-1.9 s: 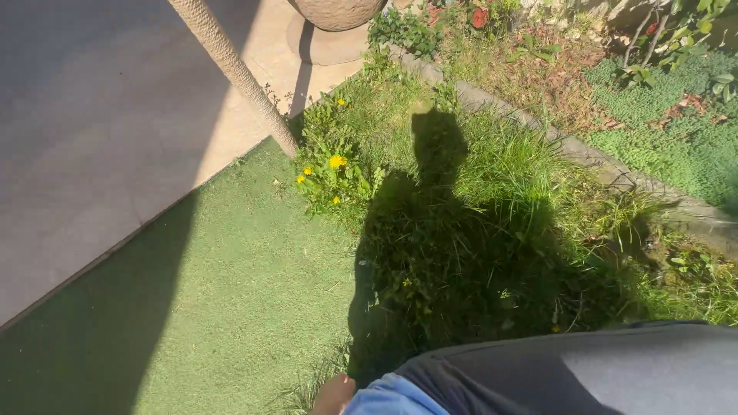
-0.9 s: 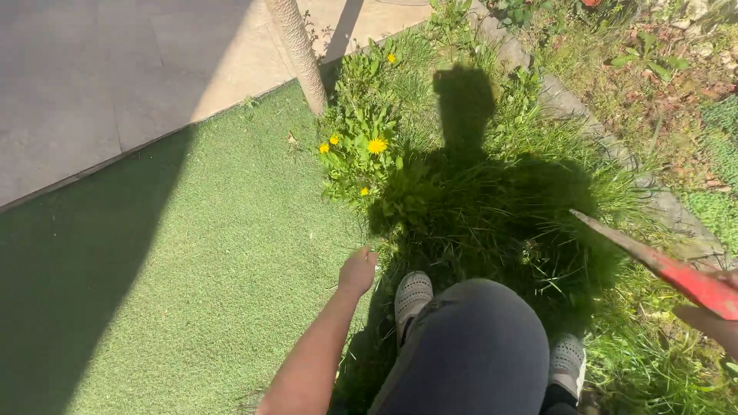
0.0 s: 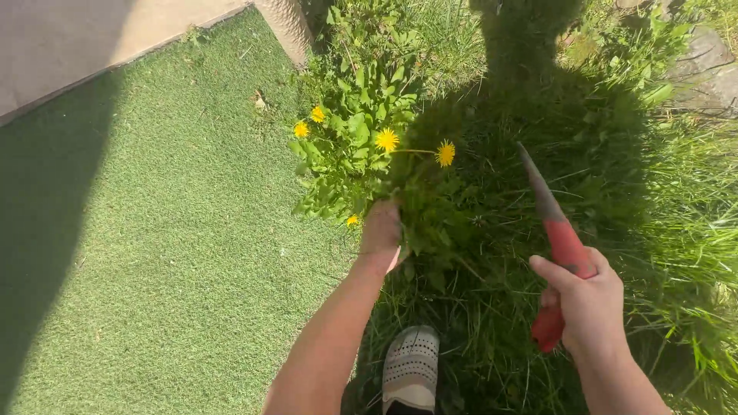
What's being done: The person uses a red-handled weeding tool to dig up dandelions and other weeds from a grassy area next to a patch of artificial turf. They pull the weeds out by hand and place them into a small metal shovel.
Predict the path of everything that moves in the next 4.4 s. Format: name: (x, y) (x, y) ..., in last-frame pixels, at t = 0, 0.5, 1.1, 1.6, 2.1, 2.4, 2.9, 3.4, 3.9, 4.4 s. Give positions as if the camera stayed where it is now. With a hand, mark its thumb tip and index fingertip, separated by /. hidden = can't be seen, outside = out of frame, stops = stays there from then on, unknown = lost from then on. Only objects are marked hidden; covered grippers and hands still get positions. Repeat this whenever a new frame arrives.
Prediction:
red-handled weeding tool: (563, 240) (557, 246) (542, 246) (542, 241) (520, 244) (482, 244) (495, 270) (532, 267) (460, 265) (493, 284)
leafy dandelion clump with reddish stems: (424, 219) (424, 222) (430, 219) (444, 219) (431, 265) (419, 278) (410, 234) (434, 209) (401, 262) (414, 253)
left hand: (387, 218)/(398, 208) (404, 243)/(386, 240) (421, 221)/(419, 200) (415, 233)/(420, 194) (417, 263)/(434, 248) (400, 273)/(427, 254) (416, 233)/(411, 217) (432, 216)/(427, 213) (372, 270)/(412, 250) (435, 214)/(400, 212)
right hand: (534, 259)/(562, 261) (531, 268)/(556, 269) (517, 268)/(544, 271) (518, 264)/(545, 266) (505, 269)/(519, 259) (479, 270)/(490, 248) (509, 302)/(510, 278) (528, 296)/(532, 274) (463, 297)/(471, 271) (503, 316)/(500, 294)

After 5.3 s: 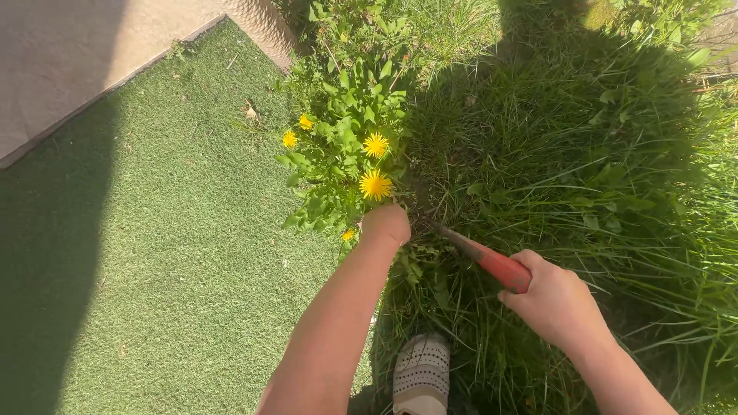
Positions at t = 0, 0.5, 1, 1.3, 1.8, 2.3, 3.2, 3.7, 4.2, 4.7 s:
red-handled weeding tool: (497, 264) (436, 271) (426, 274) (429, 276) (450, 283) (445, 253) (430, 215) (463, 281) (464, 302) (472, 312)
leafy dandelion clump with reddish stems: (408, 251) (404, 248) (405, 257) (406, 260) (409, 261) (408, 262) (410, 255) (403, 257) (402, 265) (382, 253)
left hand: (391, 236)/(395, 240) (396, 232)/(397, 223) (404, 242)/(397, 220) (395, 241)/(395, 233) (392, 240)/(394, 241) (397, 229)/(397, 241) (389, 235)/(388, 247) (400, 237)/(390, 243) (428, 220)/(394, 228) (410, 233)/(394, 232)
right hand: (506, 299)/(507, 277) (451, 312)/(457, 296) (444, 313)/(441, 298) (450, 317)/(445, 294) (458, 312)/(463, 281) (460, 281)/(458, 249) (452, 224)/(438, 212) (482, 316)/(469, 270) (488, 338)/(465, 286) (505, 346)/(471, 295)

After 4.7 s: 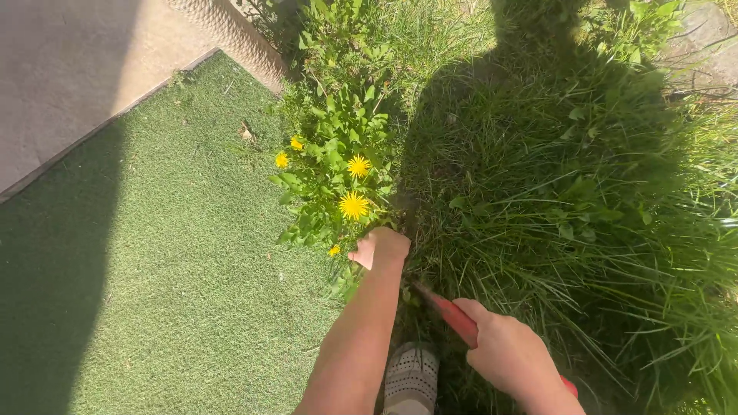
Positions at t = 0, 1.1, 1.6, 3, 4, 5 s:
red-handled weeding tool: (458, 319) (439, 297) (390, 294) (459, 292) (496, 286) (509, 300)
leafy dandelion clump with reddish stems: (375, 263) (375, 250) (380, 263) (359, 276) (358, 272) (383, 268)
left hand: (401, 244)/(386, 242) (389, 240)/(389, 241) (404, 237)/(382, 238) (369, 267)/(354, 262) (379, 283)/(374, 274) (392, 280)/(376, 253)
right hand: (488, 352)/(458, 303) (444, 328)/(448, 288) (373, 323)/(397, 304) (465, 336)/(469, 302) (485, 327)/(496, 294) (494, 340)/(502, 314)

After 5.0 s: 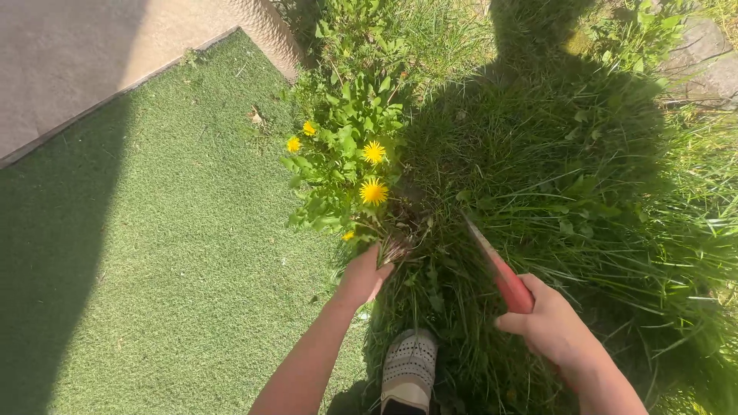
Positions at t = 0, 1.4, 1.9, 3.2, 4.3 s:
red-handled weeding tool: (511, 285) (569, 276) (509, 291) (509, 296) (485, 297)
leafy dandelion clump with reddish stems: (386, 256) (240, 324) (412, 247) (428, 239) (407, 241)
left hand: (395, 268)/(379, 242) (265, 319)/(267, 298) (429, 264)/(416, 263) (456, 257)/(420, 226) (418, 252)/(394, 233)
right hand: (496, 322)/(503, 299) (543, 305)/(554, 288) (491, 322)/(500, 304) (499, 319)/(505, 310) (474, 318)/(483, 312)

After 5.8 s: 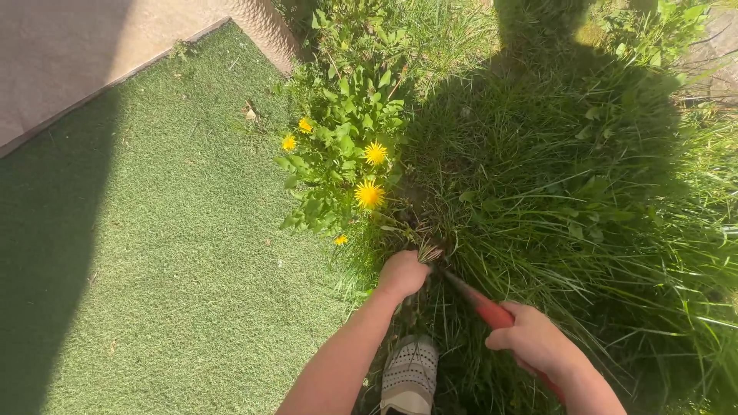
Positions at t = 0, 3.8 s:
leafy dandelion clump with reddish stems: (423, 258) outside

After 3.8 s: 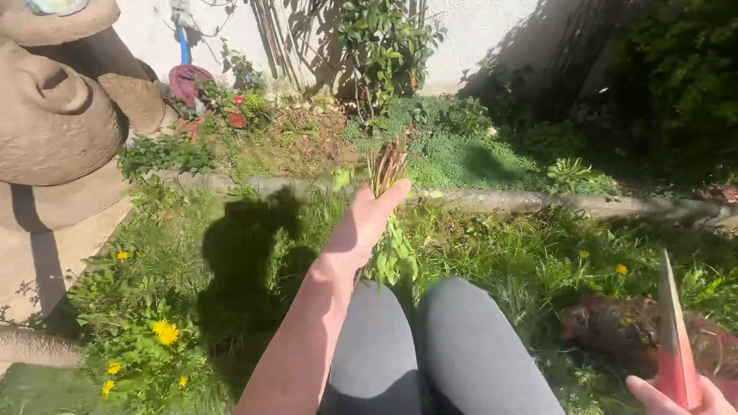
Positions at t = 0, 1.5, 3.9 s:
red-handled weeding tool: (677, 363) outside hidden
leafy dandelion clump with reddish stems: (386, 207) outside hidden
left hand: (410, 184)/(374, 194) (671, 336)/(652, 346) outside
right hand: (625, 365)/(644, 374) outside unknown

